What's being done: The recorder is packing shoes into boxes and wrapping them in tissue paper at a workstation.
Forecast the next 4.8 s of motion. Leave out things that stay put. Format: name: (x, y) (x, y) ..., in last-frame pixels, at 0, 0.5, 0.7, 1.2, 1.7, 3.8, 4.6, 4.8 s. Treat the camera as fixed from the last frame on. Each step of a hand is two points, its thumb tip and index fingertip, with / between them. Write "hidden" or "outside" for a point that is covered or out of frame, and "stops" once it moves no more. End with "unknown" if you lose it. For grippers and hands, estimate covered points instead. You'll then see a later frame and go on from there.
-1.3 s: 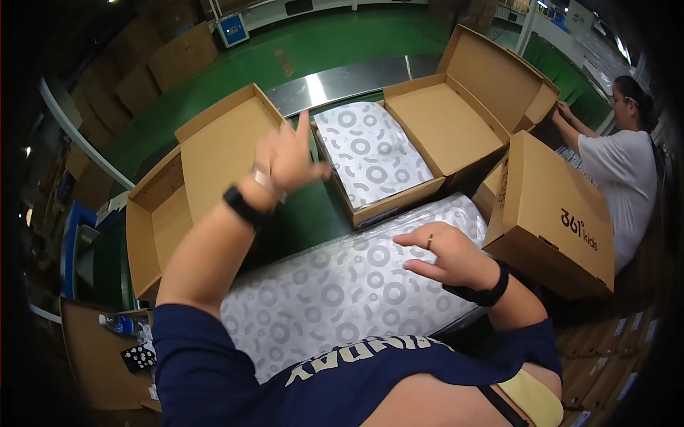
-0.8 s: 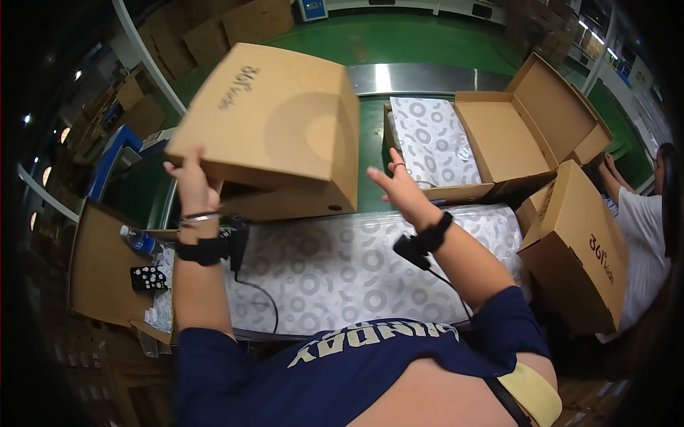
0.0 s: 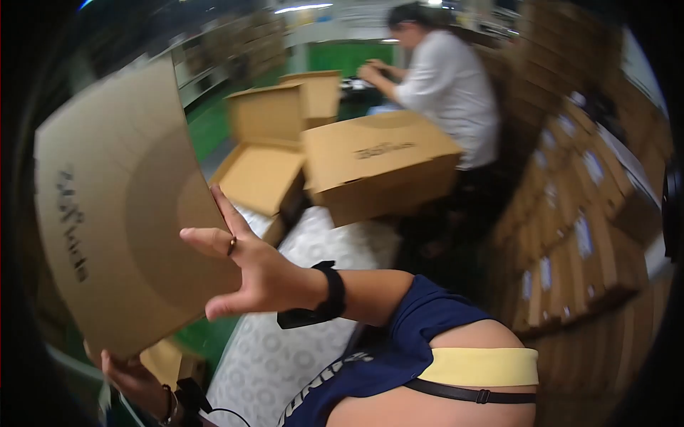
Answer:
large brown 361 kids shoebox: (128, 213) (644, 157) (652, 160) hidden hidden hidden hidden hidden
small brown shoebox with tissue-wrapped shoes: (254, 192) (254, 192) (254, 192) (242, 229) (219, 268) (162, 346) stops
large brown 361 kids shoebox: (379, 165) (379, 165) (379, 165) (379, 165) (379, 165) (376, 168) (298, 277) (295, 282)
shoes wrapped in patterned tissue: hidden hidden hidden hidden hidden (358, 215) (283, 319) (283, 319)
left hand: (101, 356)/(91, 324) (549, 90)/(559, 68) (549, 196)/(554, 176) (263, 259)/(249, 257) (203, 316)/(193, 315) (302, 226)/(279, 222) (217, 315)/(191, 296) (258, 325)/(229, 319)

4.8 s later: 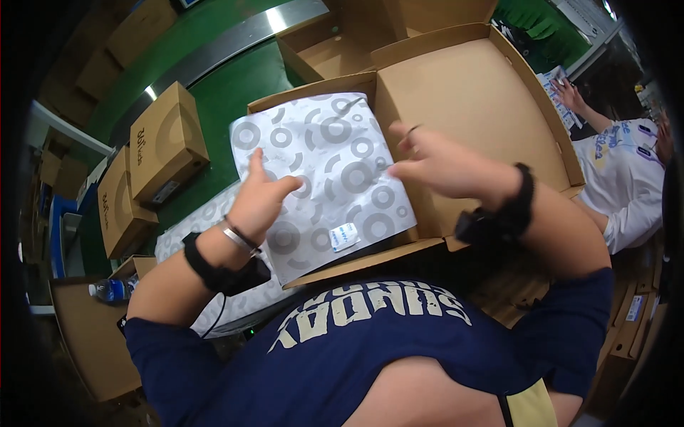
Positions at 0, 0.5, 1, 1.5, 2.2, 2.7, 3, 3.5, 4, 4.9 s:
large brown 361 kids shoebox: (406, 160) (406, 160) (406, 160) (406, 160) (406, 160) (406, 160) (406, 160) (375, 139) (365, 184) (625, 144)
shoes wrapped in patterned tissue: (324, 181) (346, 169) (351, 148) (278, 63) (305, 8) (301, 35) stops
left hand: (295, 175)/(263, 145) (319, 152)/(312, 155) (301, 128)/(314, 133) (214, 41)/(235, 46) (263, 4)/(275, 5) (280, 52)/(269, 51) (269, 87)/(257, 64) (248, 176)/(233, 145) (219, 167)/(256, 148) (559, 167)/(571, 65)
right hand: (399, 163)/(400, 133) (379, 157)/(378, 159) (403, 116)/(392, 127) (322, 14)/(315, 28) outside (340, 15)/(340, 8) (368, 60)/(358, 43) (472, 253)/(472, 237) (408, 234)/(396, 191) (614, 320)/(623, 289)

